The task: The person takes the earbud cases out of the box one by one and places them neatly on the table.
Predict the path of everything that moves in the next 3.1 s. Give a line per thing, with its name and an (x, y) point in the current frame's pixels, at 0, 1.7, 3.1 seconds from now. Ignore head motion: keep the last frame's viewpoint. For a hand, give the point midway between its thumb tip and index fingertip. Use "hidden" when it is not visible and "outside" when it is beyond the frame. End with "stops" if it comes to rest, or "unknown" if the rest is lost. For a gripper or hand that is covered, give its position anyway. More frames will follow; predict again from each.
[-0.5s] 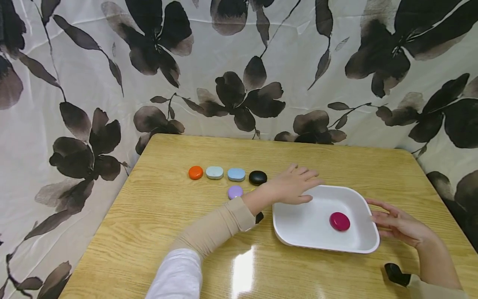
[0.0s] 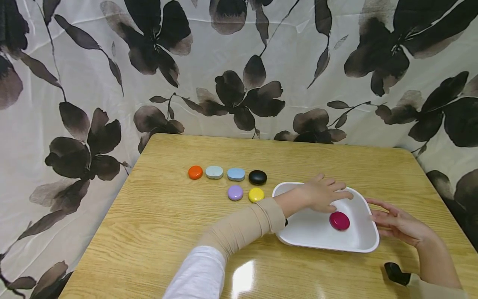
round magenta earbud case: (340, 221) (340, 208) (223, 184)
left hand: (352, 204) (352, 211) (235, 186)

